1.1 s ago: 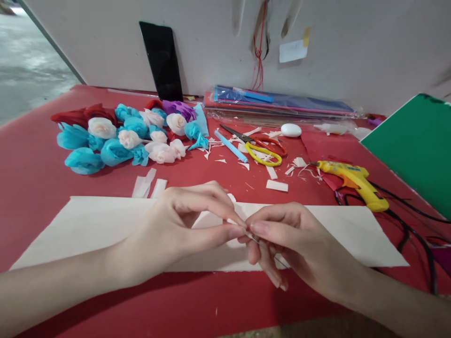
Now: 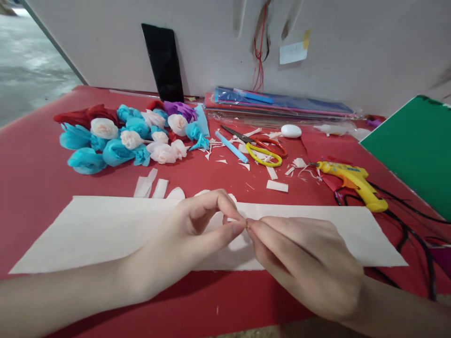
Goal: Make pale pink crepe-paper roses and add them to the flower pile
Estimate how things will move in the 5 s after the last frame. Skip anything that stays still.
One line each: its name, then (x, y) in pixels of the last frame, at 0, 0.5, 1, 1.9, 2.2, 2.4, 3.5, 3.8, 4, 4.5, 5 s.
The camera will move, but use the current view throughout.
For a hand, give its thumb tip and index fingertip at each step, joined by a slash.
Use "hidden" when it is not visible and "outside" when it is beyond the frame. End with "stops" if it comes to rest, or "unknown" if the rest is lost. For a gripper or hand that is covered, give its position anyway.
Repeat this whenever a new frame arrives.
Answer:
wire stem with pale pink paper bud: (245, 223) (245, 217) (244, 221) (248, 196) stops
left hand: (242, 221)/(238, 237) (241, 215)/(247, 218) (234, 220)/(248, 226) (229, 197)/(235, 197) (228, 195)/(230, 206) (229, 192)/(230, 202) (231, 193)/(229, 205) (230, 195)/(230, 201) (231, 196)/(231, 202) (233, 195)/(231, 204) (233, 197)/(228, 207)
right hand: (261, 238)/(248, 236) (257, 223)/(249, 228) (255, 234)/(245, 230) (248, 201)/(252, 212) (249, 202)/(251, 210) (251, 202)/(252, 210) (248, 200)/(250, 209) stops

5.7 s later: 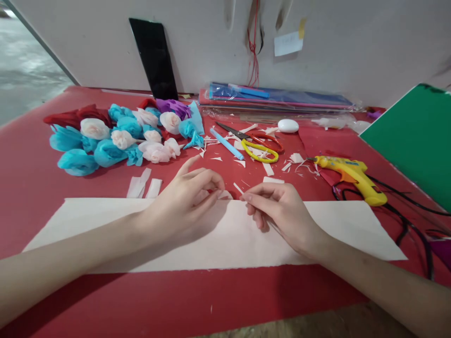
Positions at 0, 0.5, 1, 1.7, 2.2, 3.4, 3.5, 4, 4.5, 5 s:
wire stem with pale pink paper bud: (242, 192) (239, 200) (239, 209) (240, 214) (238, 215) (238, 213) (238, 213) (238, 215) (239, 215) (242, 220)
pale pink crepe-paper petal: (225, 195) (225, 191) (234, 202) (232, 206) (228, 209) (227, 207) (227, 208) (229, 209) (231, 208) (234, 207)
left hand: (219, 188)/(219, 197) (224, 185)/(225, 194) (229, 199)/(241, 205) (235, 212)/(241, 216) (234, 212)/(243, 221) (232, 211)/(237, 219) (231, 212)/(235, 220) (232, 211)/(241, 219) (231, 209)/(241, 217) (212, 180)/(232, 189)
right hand: (242, 197)/(244, 206) (240, 206)/(238, 217) (236, 212)/(236, 225) (240, 214)/(237, 228) (240, 220)/(236, 229) (241, 218)/(236, 221) (241, 219)/(237, 223) (241, 224)/(238, 225) (236, 229)/(237, 221) (237, 215)/(244, 231)

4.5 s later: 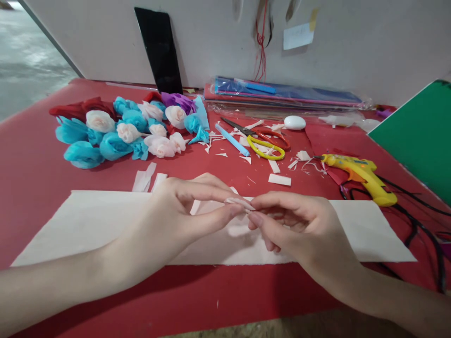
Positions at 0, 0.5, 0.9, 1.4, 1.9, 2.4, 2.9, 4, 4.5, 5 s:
wire stem with pale pink paper bud: (248, 211) (252, 216) (251, 222) (251, 230) (250, 239) (250, 235) (251, 257) (249, 254) (248, 268) (245, 281)
pale pink crepe-paper petal: (240, 204) (243, 203) (242, 211) (243, 215) (243, 223) (240, 221) (240, 237) (239, 238) (238, 264) (233, 296)
left hand: (240, 205)/(251, 213) (222, 175)/(242, 184) (237, 211)/(247, 221) (245, 222)/(252, 229) (247, 231)/(256, 240) (246, 232)/(256, 234) unknown
right hand: (245, 225)/(247, 217) (247, 211)/(254, 228) (248, 218)/(255, 237) (249, 225)/(259, 258) (244, 236)/(259, 270) (248, 231)/(251, 249) (248, 244)/(259, 283) (244, 254)/(247, 274) (243, 262)/(264, 296) (241, 271)/(249, 284)

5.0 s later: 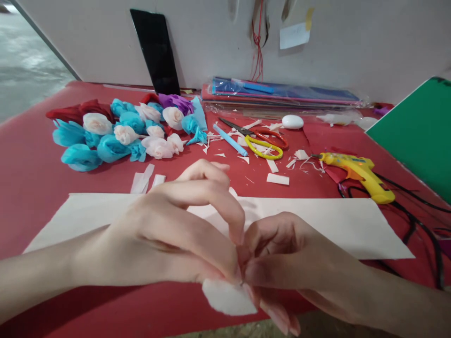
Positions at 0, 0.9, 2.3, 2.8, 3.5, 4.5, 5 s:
wire stem with pale pink paper bud: (241, 281) hidden (247, 239) (246, 225) (247, 229) stops
pale pink crepe-paper petal: (229, 297) (234, 320) (234, 237) (234, 222) (233, 231) (238, 231) (238, 226)
left hand: (238, 259)/(227, 288) (225, 257)/(221, 301) (240, 226)/(236, 245) (241, 218)/(239, 236) (232, 218)/(233, 239) (243, 214)/(243, 239) (233, 212)/(239, 245)
right hand: (237, 271)/(246, 284) (232, 286)/(251, 302) (252, 236)/(249, 250) (259, 235)/(247, 238) (256, 234)/(249, 239) (252, 234)/(248, 234) (253, 228)/(249, 237)

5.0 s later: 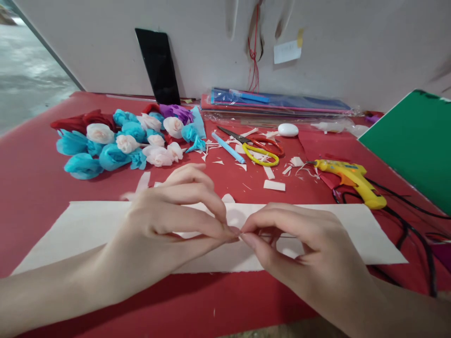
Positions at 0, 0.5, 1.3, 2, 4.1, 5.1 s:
wire stem with pale pink paper bud: (240, 236) (244, 234) (243, 231) (241, 238) (257, 183) (256, 187)
left hand: (229, 219)/(235, 251) (234, 232)/(247, 242) unknown
right hand: (249, 234)/(244, 244) (258, 230)/(246, 242) (247, 233)/(238, 231) (245, 240)/(244, 250) (260, 190)/(263, 199) (258, 192)/(260, 203)

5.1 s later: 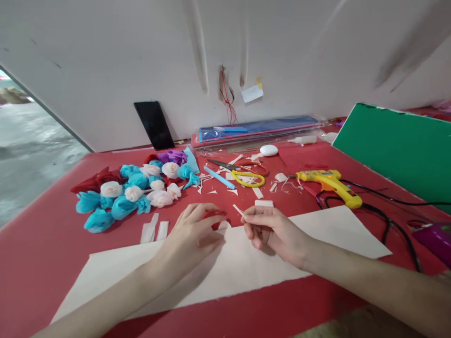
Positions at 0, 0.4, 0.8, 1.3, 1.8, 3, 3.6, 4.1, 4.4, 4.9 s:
wire stem with pale pink paper bud: (241, 212) (242, 215) (243, 216) (239, 225) (240, 233) (239, 239) stops
pale pink crepe-paper petal: (224, 226) (225, 229) (228, 228) (228, 218) (230, 230) (230, 233) stops
left hand: (215, 233)/(227, 222) (217, 232)/(224, 229) (225, 222)/(226, 229) (230, 217)/(225, 218) (238, 233)/(243, 239) (234, 235)/(237, 231) (233, 235)/(238, 233) (235, 235)/(237, 228) stops
right hand: (243, 216)/(247, 225) (245, 219)/(248, 226) (245, 220)/(248, 227) (240, 228)/(241, 237) (240, 235)/(243, 248) (240, 238)/(246, 253) (238, 241)/(244, 254) (238, 241)/(241, 254) (238, 243)/(238, 249) (235, 242)/(239, 253)

